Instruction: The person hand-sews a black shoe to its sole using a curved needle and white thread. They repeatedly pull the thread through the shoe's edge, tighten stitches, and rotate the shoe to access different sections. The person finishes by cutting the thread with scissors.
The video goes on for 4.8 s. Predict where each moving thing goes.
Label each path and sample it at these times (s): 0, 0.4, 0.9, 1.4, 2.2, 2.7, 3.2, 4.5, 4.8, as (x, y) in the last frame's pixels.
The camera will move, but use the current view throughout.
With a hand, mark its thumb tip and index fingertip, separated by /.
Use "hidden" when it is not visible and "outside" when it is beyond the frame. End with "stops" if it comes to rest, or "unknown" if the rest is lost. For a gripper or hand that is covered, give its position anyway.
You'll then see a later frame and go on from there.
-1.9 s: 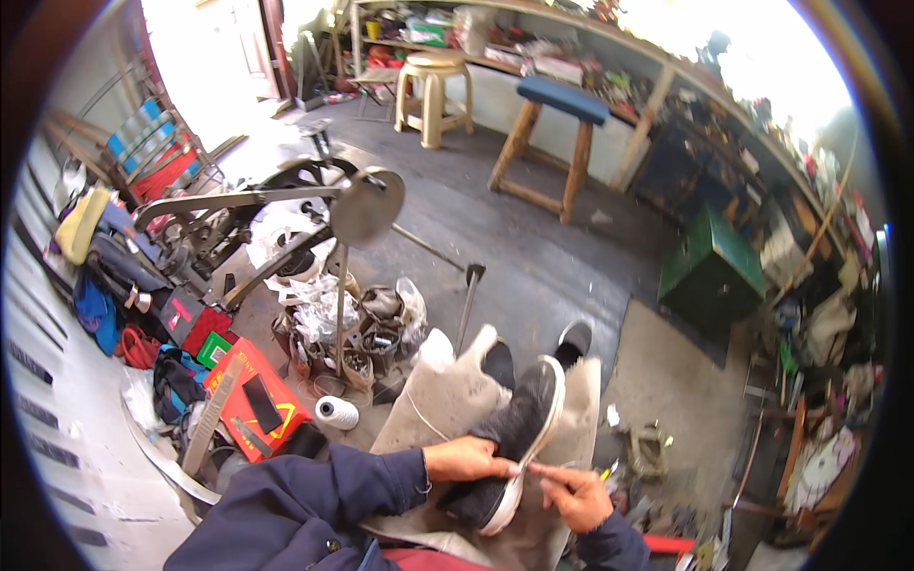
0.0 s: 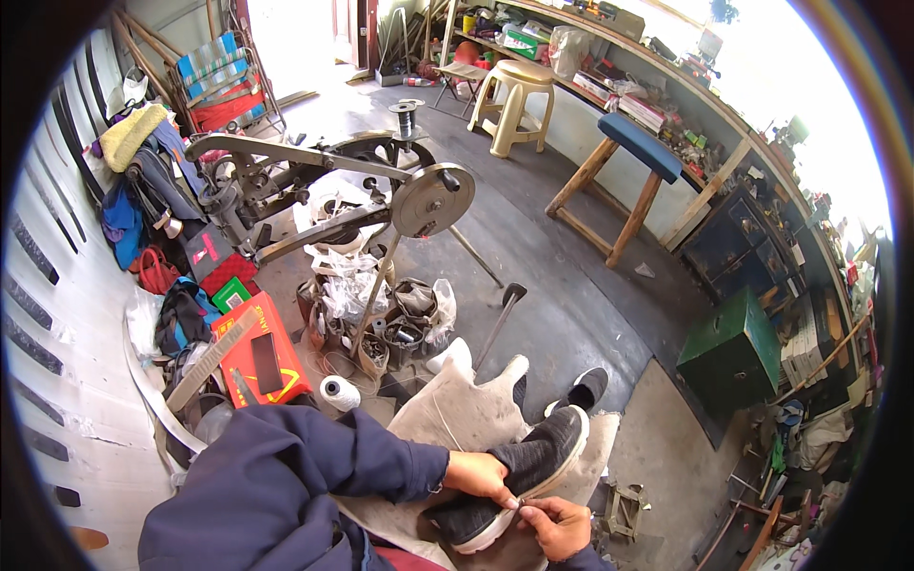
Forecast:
black shoe with white sole: (523, 471) (528, 468) (524, 471) (536, 470) (535, 471) (534, 468) (533, 466) (544, 476) (545, 474)
length of white thread: (446, 425) (446, 425) (445, 411) (464, 427) (449, 425) (446, 427) (447, 429) (449, 437) (449, 436)
left hand: (522, 505)/(496, 496) (523, 501)/(526, 484) (381, 373)/(382, 365) (495, 489)/(509, 480) (497, 481)/(500, 479) (504, 477)/(516, 471) (511, 485)/(537, 474) (525, 517)/(511, 511) (522, 515)/(509, 509)

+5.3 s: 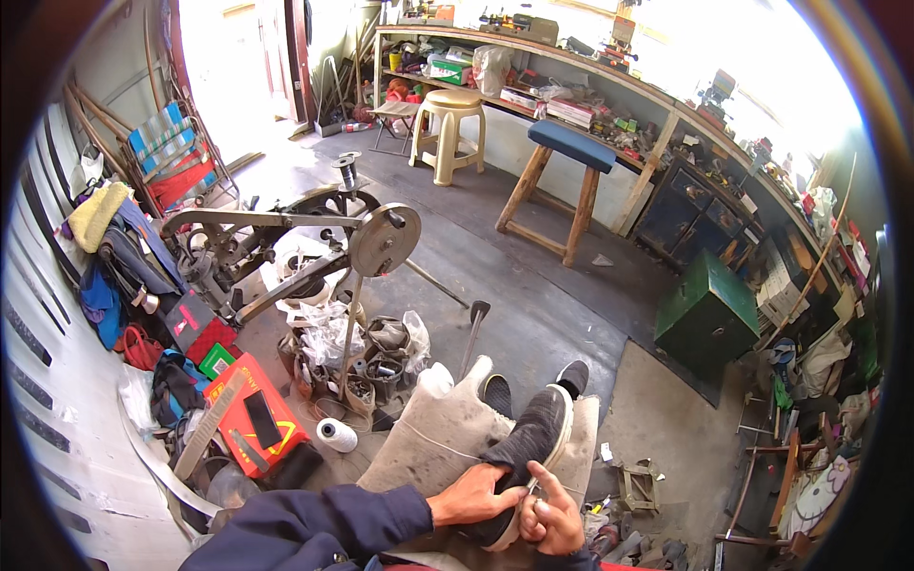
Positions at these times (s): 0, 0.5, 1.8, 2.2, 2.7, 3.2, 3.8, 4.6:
black shoe with white sole: (528, 457) (522, 458) (509, 462) (517, 452) (518, 451) (517, 450) (517, 450) (505, 462)
hooked sewing awl: (531, 490) (543, 515) (542, 501) (536, 507) (540, 492) (706, 532) (553, 494) (525, 503)
length of white thread: (440, 444) (441, 443) (465, 447) (454, 439) (534, 480) (603, 493) (534, 477) (442, 442)
left hand: (522, 493)/(524, 466) (538, 483)/(527, 465) (437, 421)/(448, 435) (526, 494)/(529, 487) (518, 476)/(519, 470) (517, 468)/(518, 465) (516, 469)/(517, 465) (349, 352)/(369, 360)
right hand: (545, 506)/(537, 473) (538, 520)/(532, 529) (500, 502)/(538, 496) (521, 510)/(534, 501) (540, 499)/(544, 490) (732, 524)/(729, 508) (544, 494)/(546, 492) (496, 491)/(520, 506)

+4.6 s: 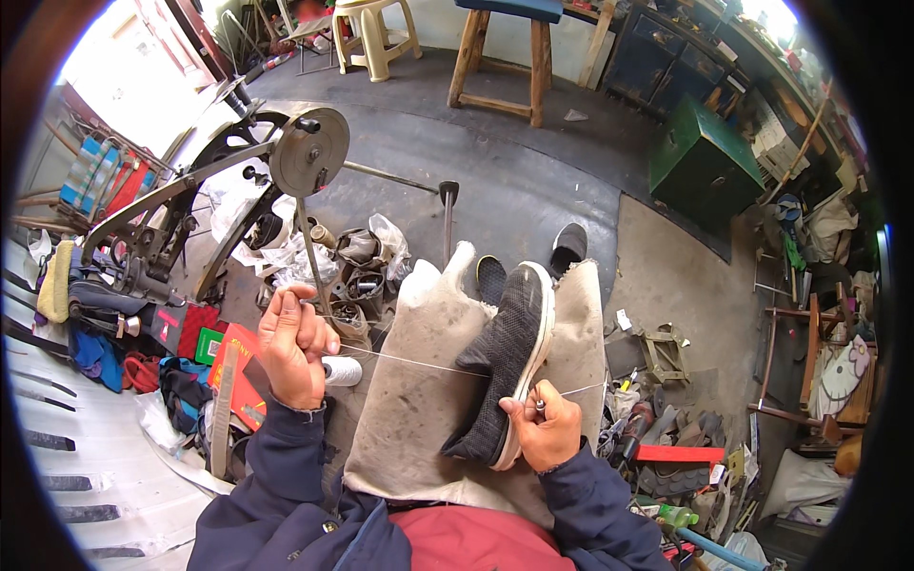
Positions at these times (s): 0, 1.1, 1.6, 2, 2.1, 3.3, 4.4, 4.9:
black shoe with white sole: (507, 364) (509, 363) (509, 361) (503, 360) (504, 359) (515, 367) (541, 334) (535, 348)
hooked sewing awl: (540, 408) (545, 407) (603, 391) (553, 429) (539, 430) (542, 423) hidden hidden
length of white thread: (421, 363) (415, 377) (554, 390) (580, 382) (580, 382) (580, 382) hidden hidden
left hand: (286, 291)/(313, 292) (493, 423)/(482, 380) (525, 407)/(514, 385) (513, 400)/(514, 381) (513, 398)/(514, 381) (518, 422)/(510, 404) (533, 397)/(526, 381) (509, 393)/(503, 374)
right hand: (504, 400)/(535, 413) (513, 401)/(541, 413) (576, 386)/(585, 388) (559, 436)/(559, 404) (541, 442)/(540, 410) (545, 436)/(531, 419) (543, 401)/(539, 398) (547, 401)/(542, 396)

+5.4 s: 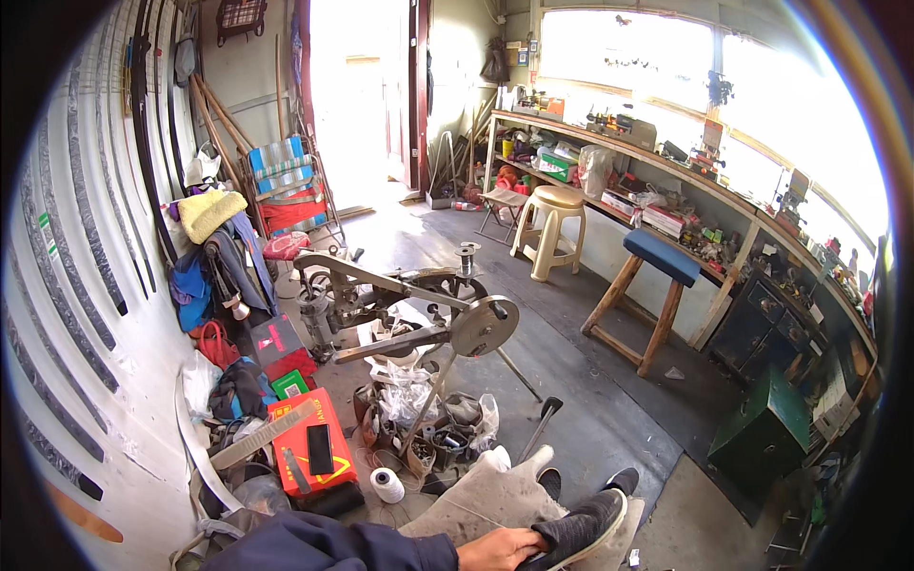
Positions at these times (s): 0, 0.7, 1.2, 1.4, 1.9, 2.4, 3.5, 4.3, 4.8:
black shoe with white sole: (574, 534) (579, 533) (580, 538) (581, 538) (571, 532) (562, 533) (553, 536) stops
length of white thread: (480, 515) (482, 519) (482, 524) (482, 523) (487, 523) (488, 524) (582, 565) stops
left hand: (536, 552)/(546, 546) (534, 565)/(548, 558) outside outside (547, 570)/(544, 562) (562, 564)/(548, 554) (536, 530)/(526, 548) outside/(554, 567) (539, 558)/(543, 554)
right hand: outside outside outside outside outside/(588, 569) outside (526, 570)/outside outside outside

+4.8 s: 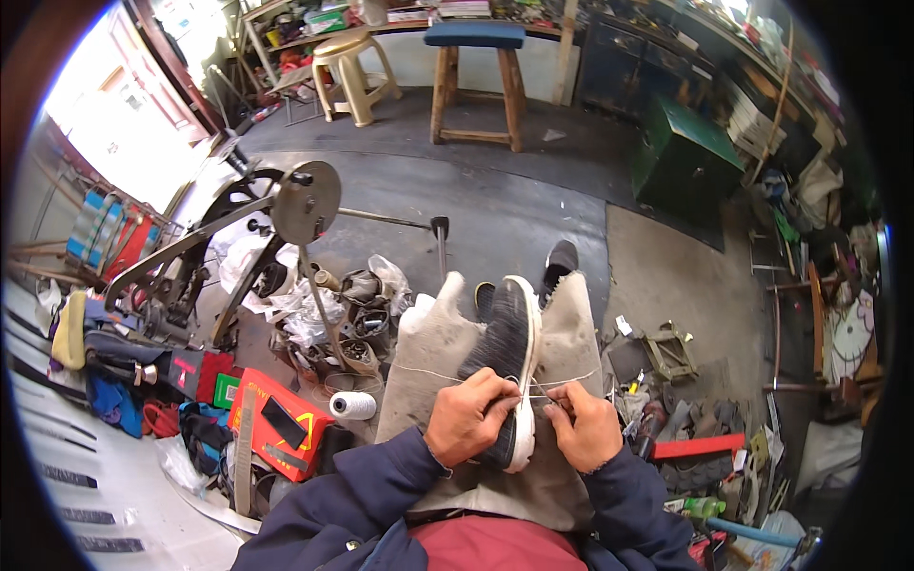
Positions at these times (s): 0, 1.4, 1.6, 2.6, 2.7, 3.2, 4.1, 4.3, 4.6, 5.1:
black shoe with white sole: (508, 365) (506, 371) (505, 374) (504, 376) (504, 376) (502, 374) (500, 371) (503, 374) (521, 379) (533, 355)
hooked sewing awl: (550, 400) (548, 413) (534, 423) (560, 409) (579, 403) (587, 423) (539, 432) (541, 432) (554, 433) hidden
length of white thread: (560, 383) (567, 374) (562, 377) (564, 379) (565, 380) (569, 405) (575, 398) stops
left hand: (513, 400)/(515, 393) (494, 383)/(500, 380) (441, 363)/(457, 364) (334, 364)/(317, 342) (351, 373)/(333, 344) (503, 424)/(492, 389) (513, 414)/(513, 399) (515, 419)/(519, 398) (525, 430)/(520, 415) (531, 425)/(532, 405)
right hand: (554, 407)/(558, 394) (531, 418)/(539, 427) (509, 431)/(527, 433) (539, 416)/(545, 417) (560, 410)/(562, 411) (583, 444)/(584, 410) (544, 448)/(532, 421) (546, 444)/(532, 423) (560, 444)/(547, 433) (553, 428)/(543, 416)

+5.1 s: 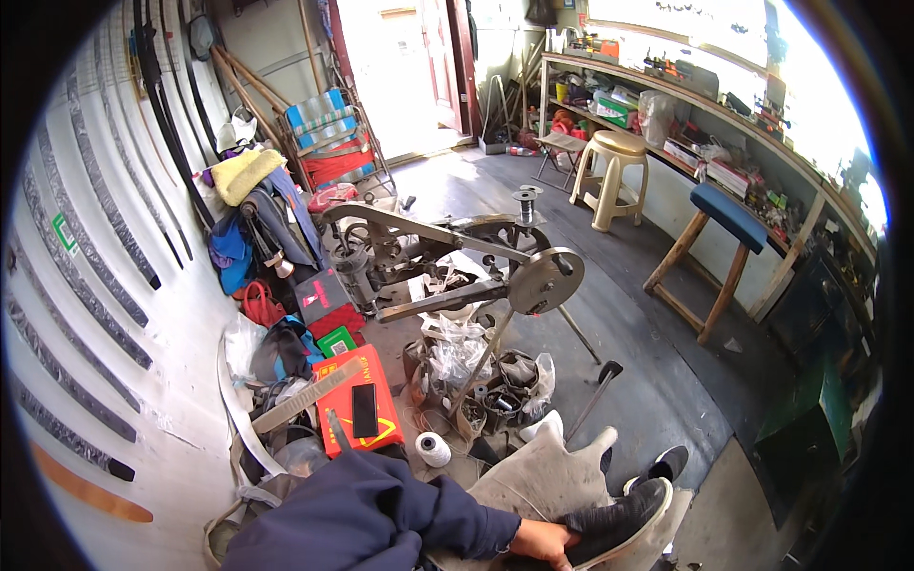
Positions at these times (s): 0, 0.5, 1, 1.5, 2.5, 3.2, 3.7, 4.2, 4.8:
black shoe with white sole: (606, 525) (611, 522) (609, 523) (598, 534) (603, 535) (611, 537) (617, 542) (618, 538) (599, 532)
hooked sewing awl: hidden hidden hidden outside (593, 570) (607, 569) outside outside outside
length of white thread: outside outside outside outside (524, 503) (523, 509) (520, 511) outside outside
left hand: outside/(569, 559) (567, 566)/(572, 548) outside/(582, 556) outside/(584, 553) (564, 551)/(575, 549) outside outside outside/(581, 562) (585, 563)/(574, 556)
right hand: outside outside/(580, 570) (580, 570)/outside outside outside outside outside outside outside

